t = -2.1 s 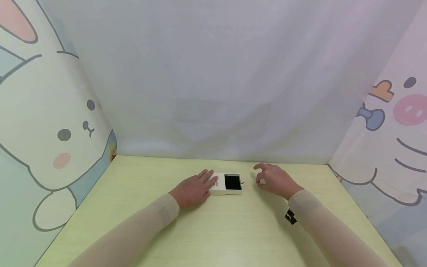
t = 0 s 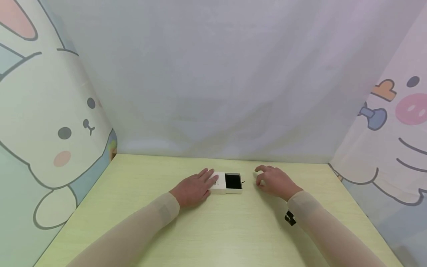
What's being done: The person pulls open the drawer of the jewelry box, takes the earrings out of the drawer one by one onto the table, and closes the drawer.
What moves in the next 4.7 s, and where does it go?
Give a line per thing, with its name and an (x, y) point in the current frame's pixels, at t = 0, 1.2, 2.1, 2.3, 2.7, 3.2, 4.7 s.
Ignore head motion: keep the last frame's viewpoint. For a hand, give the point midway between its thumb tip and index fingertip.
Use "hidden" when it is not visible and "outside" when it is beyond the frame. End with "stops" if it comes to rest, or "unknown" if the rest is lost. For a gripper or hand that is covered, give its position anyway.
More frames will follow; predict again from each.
right hand: (260, 189) (260, 188) (254, 187) (252, 186) (250, 187) (246, 186) (244, 186)

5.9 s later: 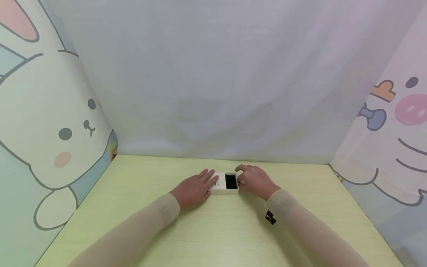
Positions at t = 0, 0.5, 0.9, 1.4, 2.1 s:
right hand: (239, 186) (237, 186) (234, 186) (228, 186) (228, 186)

